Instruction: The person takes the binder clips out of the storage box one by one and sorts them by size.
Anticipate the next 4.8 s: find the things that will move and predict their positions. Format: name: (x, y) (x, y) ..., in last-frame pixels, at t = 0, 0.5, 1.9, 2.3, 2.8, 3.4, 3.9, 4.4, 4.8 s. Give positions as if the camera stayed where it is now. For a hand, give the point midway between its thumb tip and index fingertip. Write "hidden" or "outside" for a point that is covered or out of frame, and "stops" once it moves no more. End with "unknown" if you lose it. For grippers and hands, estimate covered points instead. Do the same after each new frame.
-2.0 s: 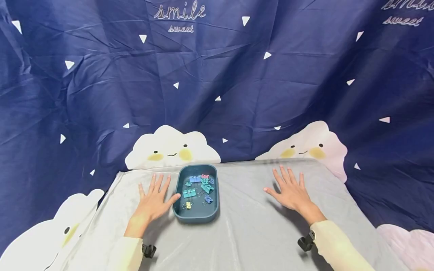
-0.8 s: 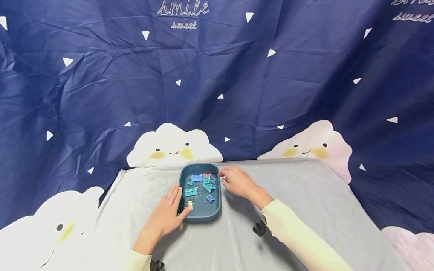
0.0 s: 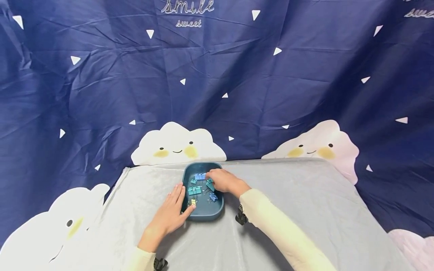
large teal binder clip: (211, 186) (211, 188) (210, 195) (208, 191) (215, 185) (228, 179) (236, 179) (243, 179) (244, 181)
right hand: (214, 182) (216, 186) (213, 191) (213, 187) (221, 180) (235, 176) (244, 175) (250, 175) (251, 178)

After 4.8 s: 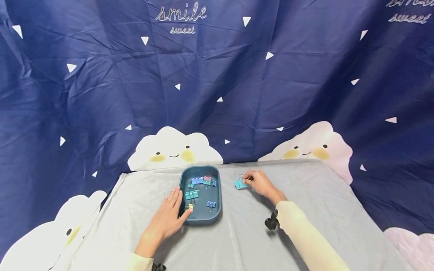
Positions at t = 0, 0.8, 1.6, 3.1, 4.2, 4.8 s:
large teal binder clip: (192, 195) (192, 195) (192, 195) (192, 195) (198, 202) (194, 199)
right hand: (247, 180) (251, 179) (241, 174) (195, 187) (200, 200) (198, 195)

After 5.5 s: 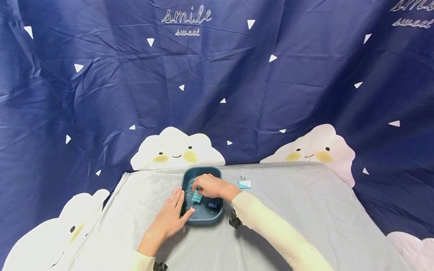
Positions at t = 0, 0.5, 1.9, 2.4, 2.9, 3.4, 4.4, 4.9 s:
large teal binder clip: (197, 197) (200, 193) (220, 181) (231, 180) (240, 180) (250, 178) (261, 181) (262, 181)
right hand: (201, 192) (204, 188) (225, 176) (236, 175) (246, 174) (257, 174) (269, 177) (270, 177)

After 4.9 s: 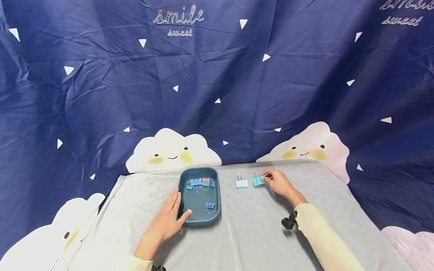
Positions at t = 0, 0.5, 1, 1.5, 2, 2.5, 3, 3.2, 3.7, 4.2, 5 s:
right hand: (266, 176) (266, 178) (267, 179) (267, 179) (268, 175) (258, 171) (240, 172) (232, 172) (213, 173) (203, 174) (198, 182)

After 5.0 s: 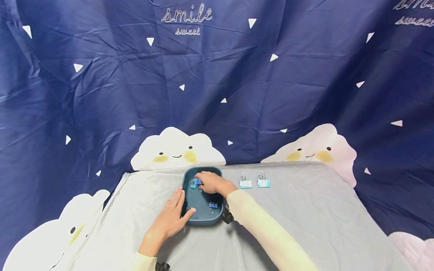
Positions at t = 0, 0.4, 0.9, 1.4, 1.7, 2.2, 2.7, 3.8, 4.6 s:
large blue binder clip: (198, 181) (197, 190) (197, 198) (199, 200) (199, 194) (201, 192) (203, 192) (212, 186) (225, 180)
right hand: (202, 182) (201, 187) (202, 196) (206, 198) (204, 192) (206, 187) (208, 187) (217, 181) (232, 175)

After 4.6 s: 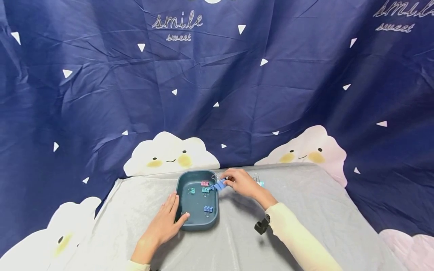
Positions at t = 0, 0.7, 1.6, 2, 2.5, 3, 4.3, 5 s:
large blue binder clip: (220, 185) (238, 182) (260, 181) (269, 181) (275, 181) stops
right hand: (227, 180) (244, 177) (268, 177) (276, 176) (282, 176) (284, 179) (284, 181) (282, 175)

